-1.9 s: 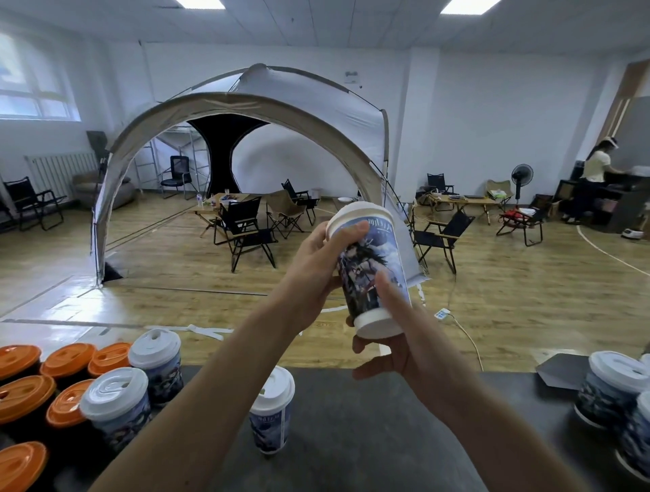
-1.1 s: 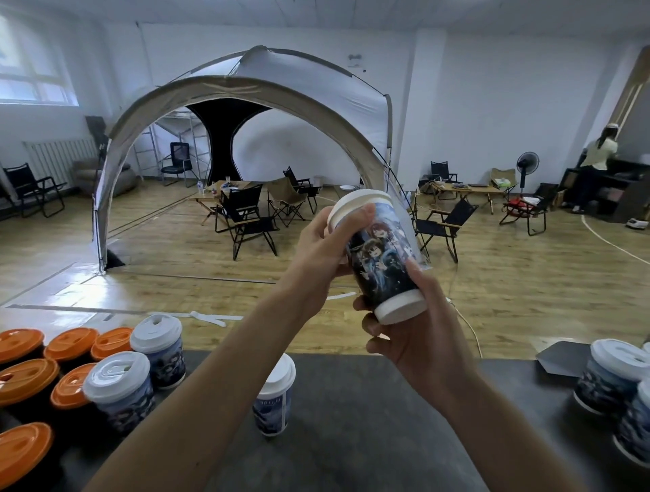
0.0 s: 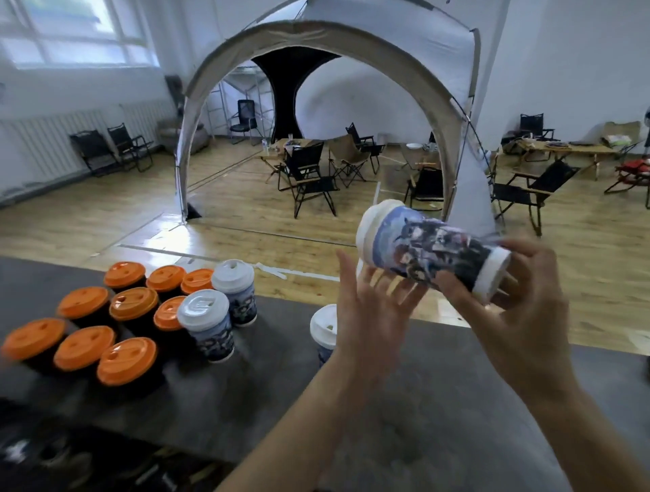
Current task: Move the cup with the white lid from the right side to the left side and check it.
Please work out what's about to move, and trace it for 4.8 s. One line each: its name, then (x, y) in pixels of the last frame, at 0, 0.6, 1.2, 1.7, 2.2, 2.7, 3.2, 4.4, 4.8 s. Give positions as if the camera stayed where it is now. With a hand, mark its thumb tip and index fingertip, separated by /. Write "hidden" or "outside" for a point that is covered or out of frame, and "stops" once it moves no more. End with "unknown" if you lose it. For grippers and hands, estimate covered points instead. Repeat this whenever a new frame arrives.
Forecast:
blue printed cup with white lid: (431, 251) (184, 384) (172, 368) stops
blue printed cup with white lid: (325, 334) (325, 334) (325, 334) (325, 334) (429, 386) (438, 392) (436, 389) (432, 392) (429, 390)
left hand: (359, 243)/(390, 253) (211, 398)/(157, 370) (202, 376)/(141, 360) (264, 389)/(255, 380) (398, 349)/(413, 347) (418, 347)/(441, 351) (415, 346)/(440, 353) stops
right hand: (448, 280)/(496, 244) (189, 416)/(199, 378) (227, 407)/(225, 375) (342, 366)/(375, 331) (399, 417)/(421, 365) (410, 422)/(437, 377) (404, 424)/(435, 379) (399, 424)/(428, 374) (402, 428)/(429, 377)

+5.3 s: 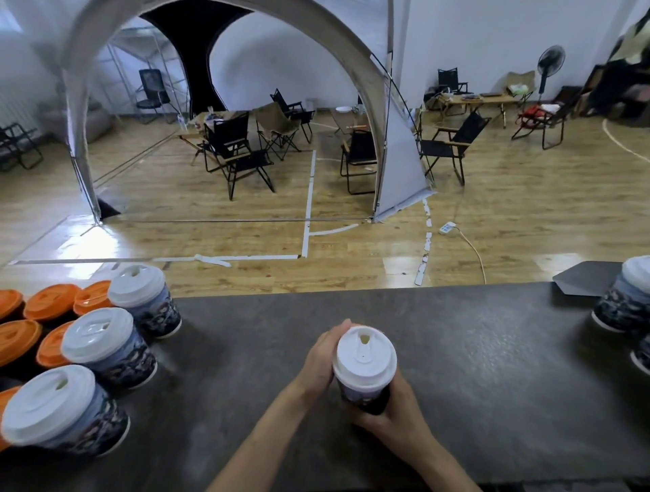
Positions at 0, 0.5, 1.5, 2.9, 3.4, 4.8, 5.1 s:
blue printed cup with white lid: (365, 368) (365, 363) (387, 353) (394, 360) (387, 336) (390, 256) (383, 257)
left hand: (354, 320)/(366, 336) (340, 323)/(366, 332) (365, 323)/(385, 319) (377, 327)/(397, 328) (360, 279)/(389, 296) (389, 228)/(375, 179) (394, 201)/(382, 191)
right hand: (345, 406)/(365, 347) (348, 398)/(370, 349) (362, 389)/(394, 354) (366, 394)/(385, 347) (367, 365)/(379, 339) (412, 282)/(349, 288) (366, 294)/(358, 279)

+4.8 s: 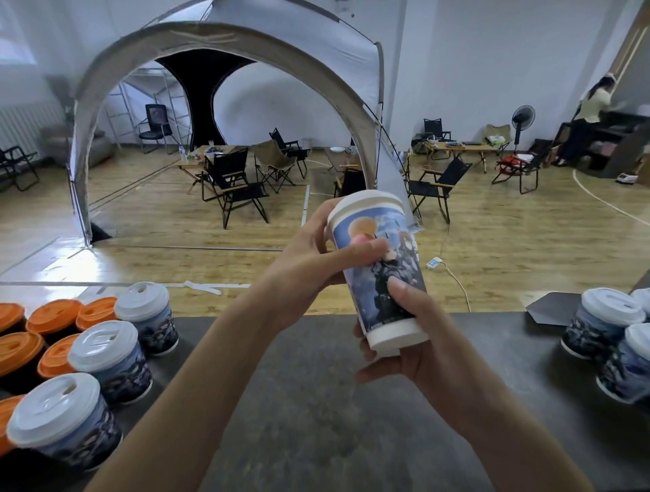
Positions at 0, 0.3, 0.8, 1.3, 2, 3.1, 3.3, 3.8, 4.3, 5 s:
blue printed cup with white lid: (378, 270) (373, 272) (390, 266) (399, 262) (387, 254) (372, 255) (380, 249) hidden hidden (355, 318)
left hand: (377, 249)/(367, 211) (381, 228)/(372, 221) (378, 243)/(378, 227) (356, 210)/(397, 232) (360, 223)/(379, 226) (360, 234)/(371, 227) (343, 207)/(374, 225) unknown
right hand: (392, 282)/(345, 296) (359, 296)/(352, 291) (424, 263)/(352, 287) (414, 258)/(342, 277) (407, 255)/(334, 281) (397, 247)/(335, 268) (399, 235)/(329, 259) unknown

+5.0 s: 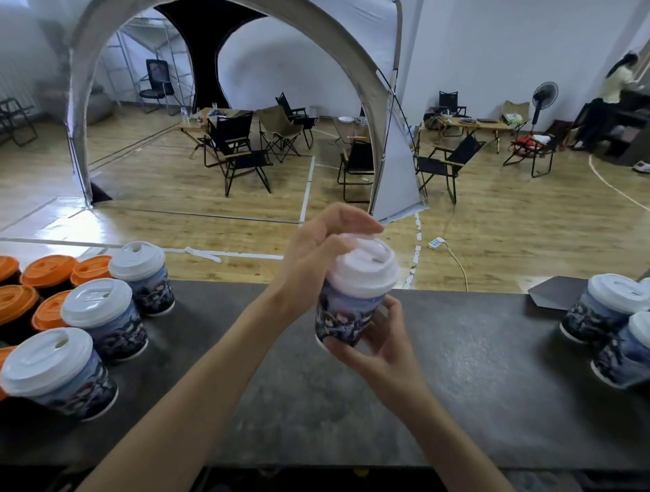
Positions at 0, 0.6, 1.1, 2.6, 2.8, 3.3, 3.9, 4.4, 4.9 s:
blue printed cup with white lid: (354, 290) (360, 304) (324, 294) (209, 285) stops
blue printed cup with white lid: (625, 352) (625, 352) (625, 352) (625, 352) (625, 352) outside (593, 352) (476, 342) (505, 351)
blue printed cup with white lid: (602, 308) (602, 308) (602, 308) (602, 308) (602, 308) (628, 303) (492, 318) (394, 320) (391, 323)
left hand: (360, 241)/(374, 229) (316, 288)/(345, 295) (273, 296)/(321, 296) (313, 329)/(316, 320) (431, 335)/(428, 320) (625, 320)/(637, 287) (517, 334)/(510, 291) (425, 330)/(411, 294) (518, 345)/(511, 320)
right hand: (327, 343)/(361, 300) (355, 307)/(394, 276) (294, 303)/(334, 261) (355, 325)/(366, 298) (499, 338)/(509, 313) (646, 351)/outside (579, 365)/(629, 328) (465, 364)/(501, 312) (481, 383)/(495, 334)

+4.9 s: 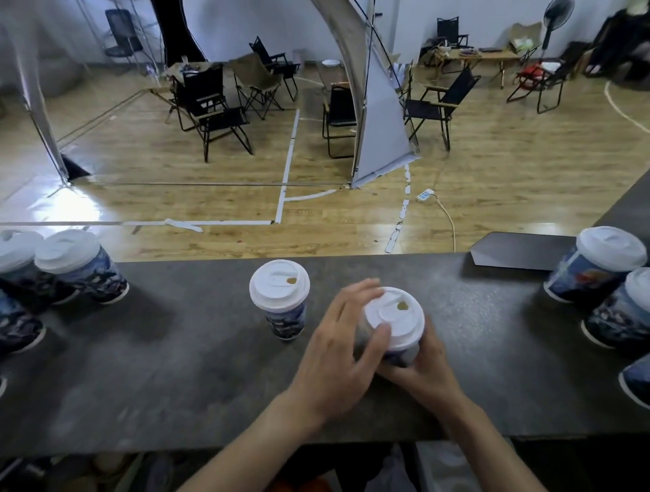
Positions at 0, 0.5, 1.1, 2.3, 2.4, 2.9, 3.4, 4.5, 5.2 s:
left hand: (385, 324)/(385, 295) (386, 293)/(410, 294) (382, 291)/(407, 300) (378, 291)/(404, 303) (386, 286)/(412, 300) (382, 292)/(407, 305) (374, 295)/(402, 306) (377, 299)/(407, 307) (379, 298)/(406, 310)
right hand: (367, 359)/(392, 305) (376, 364)/(395, 319) (379, 369)/(401, 328) (381, 367)/(403, 327) (385, 368)/(399, 324) (377, 367)/(398, 318) (377, 369)/(406, 326) (380, 364)/(405, 312) (378, 369)/(404, 317)

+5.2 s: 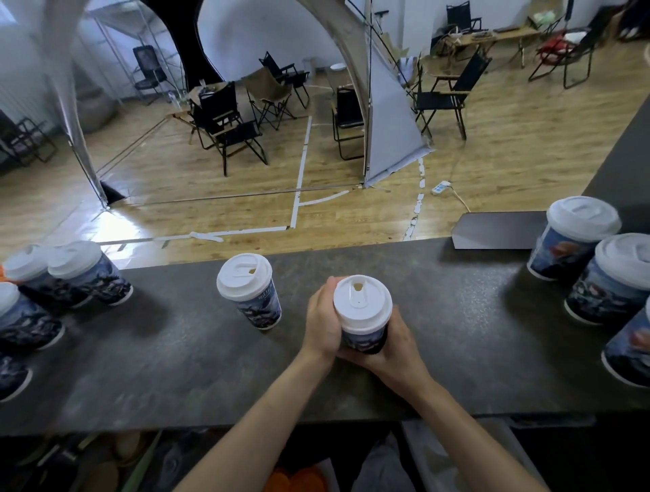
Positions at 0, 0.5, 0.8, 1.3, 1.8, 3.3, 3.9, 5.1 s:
blue printed cup with white lid: (363, 313) (362, 312) (361, 312) (361, 311) (359, 311) (316, 173) (83, 144) outside
left hand: (335, 282)/(358, 293) (336, 274)/(363, 281) (330, 273)/(359, 277) (331, 275)/(356, 282) (335, 274)/(362, 284) (292, 140)/(345, 142) (61, 110)/(150, 103) outside/(27, 36)
right hand: (337, 350)/(365, 301) (347, 348)/(366, 308) (345, 347)/(367, 305) (338, 350)/(362, 304) (345, 351)/(361, 313) (359, 131)/(253, 184) (54, 107)/outside outside/(24, 176)

